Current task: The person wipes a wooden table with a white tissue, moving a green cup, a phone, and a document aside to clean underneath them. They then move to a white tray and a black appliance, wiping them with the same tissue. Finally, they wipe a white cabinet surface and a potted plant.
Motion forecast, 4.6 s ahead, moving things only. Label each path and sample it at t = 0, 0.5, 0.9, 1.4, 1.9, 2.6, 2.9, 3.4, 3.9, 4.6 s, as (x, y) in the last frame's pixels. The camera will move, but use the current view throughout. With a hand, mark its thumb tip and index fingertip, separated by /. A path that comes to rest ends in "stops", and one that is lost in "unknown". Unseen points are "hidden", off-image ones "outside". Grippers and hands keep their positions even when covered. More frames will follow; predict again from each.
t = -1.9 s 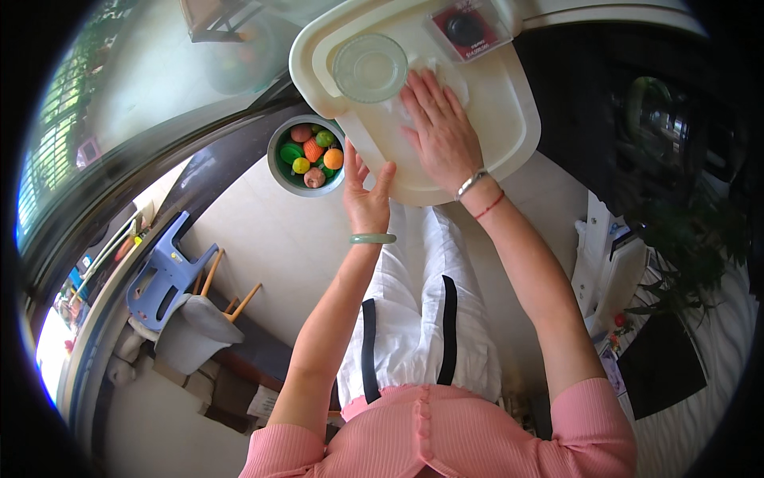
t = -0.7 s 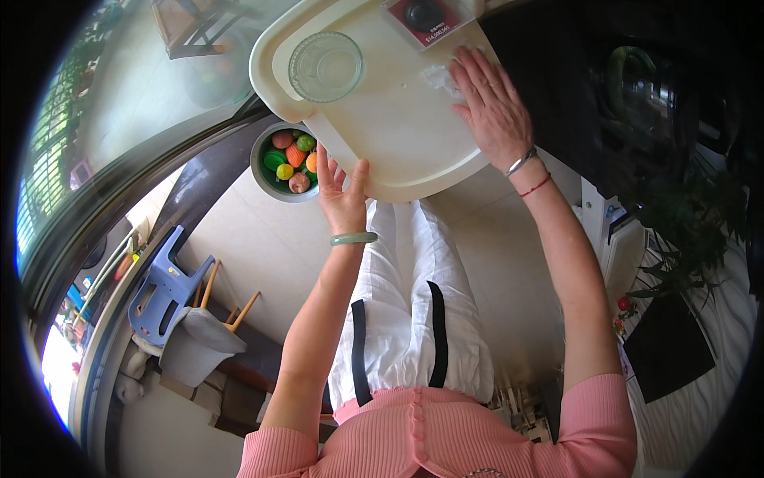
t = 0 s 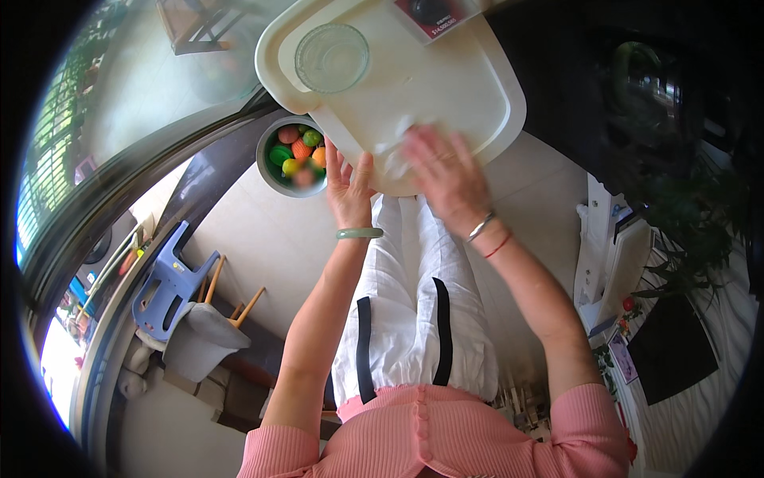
white tissue: (403, 148) (371, 134) (447, 116) (401, 97) (341, 36) (485, 87) (383, 108) (335, 110) (341, 128) (503, 49)
clear drinking glass: (332, 59) (332, 59) (332, 59) (339, 63) (269, 89) (332, 56) stops
left hand: (368, 156)/(325, 138) (363, 153)/(323, 133) (351, 153)/(306, 132) (365, 84)/(328, 17) (313, 103)/(215, 53) (359, 76)/(324, 10) (362, 74)/(331, 10) (287, 125)/(259, 103) (319, 138)/(325, 127) (335, 140)/(323, 124)
right hand: (418, 177)/(412, 142) (370, 177)/(370, 140) (439, 159)/(445, 119) (395, 129)/(398, 87) (334, 77)/(334, 44) (485, 115)/(476, 91) (405, 141)/(388, 118) (353, 146)/(337, 128) (370, 162)/(354, 140) (517, 77)/(509, 58)

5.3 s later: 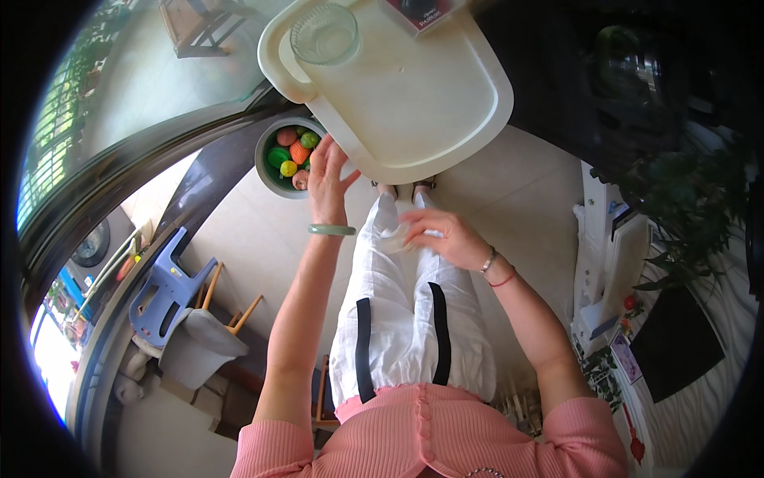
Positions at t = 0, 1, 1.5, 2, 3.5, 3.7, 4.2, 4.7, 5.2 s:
white tissue: (399, 237) (391, 200) (476, 204) (430, 136) (614, 125) (629, 110) (617, 32) (578, 25) (603, 100)
glass kettle with black lid and handle: hidden hidden hidden hidden (681, 93) (674, 93) (650, 120) (619, 144) (614, 137)
left hand: (335, 146)/(332, 134) (353, 178)/(370, 174) (458, 207)/(451, 197) (434, 174)/(425, 173) (639, 146)/(635, 132) (628, 150)/(623, 143) (599, 199)/(596, 197) (567, 237)/(565, 239) (563, 233)/(561, 234)
right hand: (419, 232)/(414, 232) (408, 193)/(405, 184) (487, 194)/(485, 189) (523, 216)/(523, 210) (590, 164)/(606, 136) (604, 140)/(619, 113) (597, 37)/(605, 15) (557, 42)/(555, 15) (586, 142)/(596, 107)

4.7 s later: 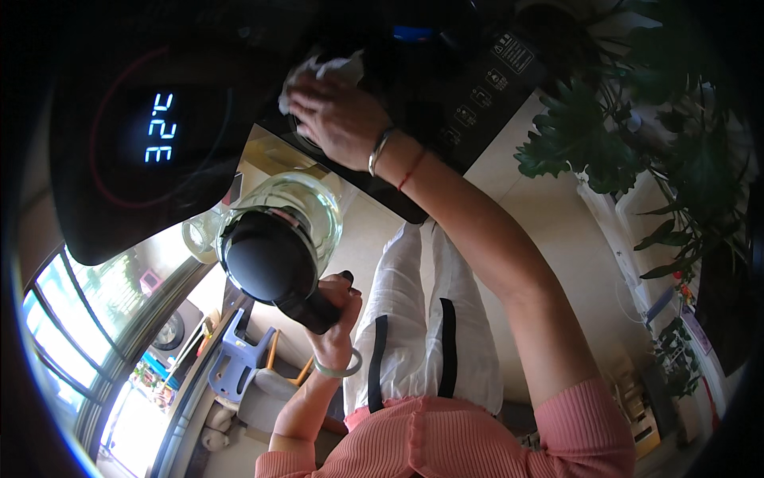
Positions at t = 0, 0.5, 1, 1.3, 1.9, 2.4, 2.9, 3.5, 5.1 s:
white tissue: (320, 84) (391, 127) (395, 127) (486, 66) (526, 60) (443, 135) (492, 62) (468, 1) (421, 219)
glass kettle with black lid and handle: (282, 243) (281, 239) (288, 177) (297, 139) (308, 111) (307, 106) (303, 127) stops
black kettle with silver rim: hidden hidden hidden hidden hidden outside outside outside (400, 24)
left hand: (357, 300)/(342, 305) (358, 296)/(343, 300) (375, 250)/(355, 249) (384, 205)/(369, 204) (388, 165)/(383, 153) (387, 164)/(378, 140) (454, 178)/(419, 137) (492, 45)/(472, 27) (423, 237)/(423, 213)
right hand: (299, 132)/(292, 104) (394, 184)/(380, 146) (391, 189)/(373, 155) (461, 107)/(466, 73) (478, 91)/(503, 62) (446, 186)/(443, 158) (475, 103)/(479, 66) (466, 31)/(440, 10) (427, 251)/(409, 236)

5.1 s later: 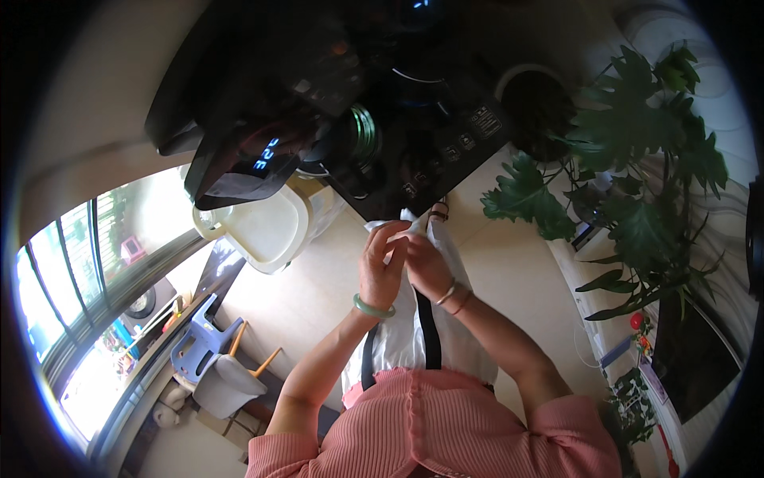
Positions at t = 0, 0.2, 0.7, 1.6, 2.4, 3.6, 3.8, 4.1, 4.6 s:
white tissue: (406, 227) (470, 133) (388, 248) outside outside (106, 279) (216, 84) outside (172, 244)
left hand: (406, 238)/(409, 221) (393, 245)/(397, 232) (377, 257)/(375, 243) (317, 190)/(375, 135) (274, 241)/(321, 189) (127, 294)/(132, 237) (190, 294)/(222, 218) (208, 272)/(249, 202) (251, 284)/(254, 252)
right hand: (405, 254)/(394, 240) (474, 160)/(465, 140) (392, 264)/(379, 259) outside outside (123, 274)/(97, 269) (252, 71)/(243, 9) outside (190, 279)/(166, 270)

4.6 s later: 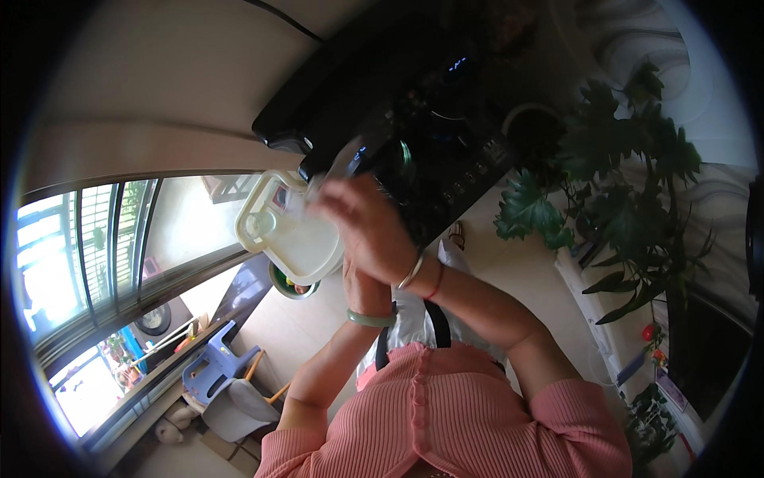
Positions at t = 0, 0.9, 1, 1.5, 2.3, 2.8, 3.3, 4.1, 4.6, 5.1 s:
white tissue: (325, 185) (427, 216) (414, 229) (432, 200) (516, 356) (551, 363) (594, 326) (620, 311) (604, 311) hidden
left hand: (367, 243)/(365, 221) (393, 241)/(397, 232) (388, 244)/(392, 237) (394, 253)/(398, 249) (517, 346)/(512, 340) (554, 356)/(548, 355) (596, 315)/(591, 314) (607, 323)/(617, 316) (597, 325)/(606, 312) (598, 286)/(605, 270)
right hand: (329, 221)/(311, 206) (417, 249)/(416, 230) (406, 261)/(401, 246) (427, 227)/(424, 218) (520, 363)/(520, 355) (555, 373)/(557, 367) (594, 335)/(597, 332) (614, 324)/(619, 319) (596, 326)/(605, 314) (601, 283)/(607, 268)

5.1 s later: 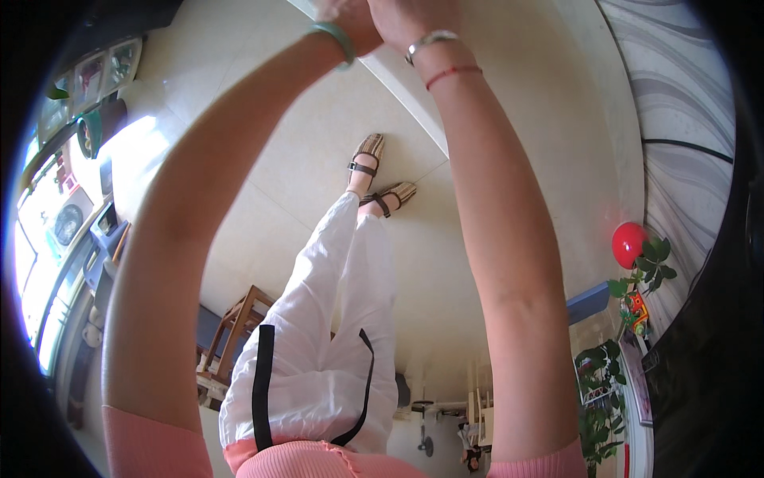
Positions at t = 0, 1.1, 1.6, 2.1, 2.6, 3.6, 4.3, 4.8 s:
white tissue: hidden outside (538, 182) (508, 240) (478, 288) (507, 240) (588, 172) (557, 181)
left hand: (413, 21)/outside (491, 33)/outside (514, 224)/(546, 200) (560, 14)/outside (479, 267)/(505, 268) (503, 253)/(526, 256) (584, 200)/(610, 198) (550, 208)/(581, 208)
right hand: outside (492, 4)/outside (519, 209)/(554, 190) (564, 136)/(573, 115) (574, 248)/(565, 234) (568, 259)/(560, 243) (558, 258)/(551, 246) (562, 248)/(555, 236)

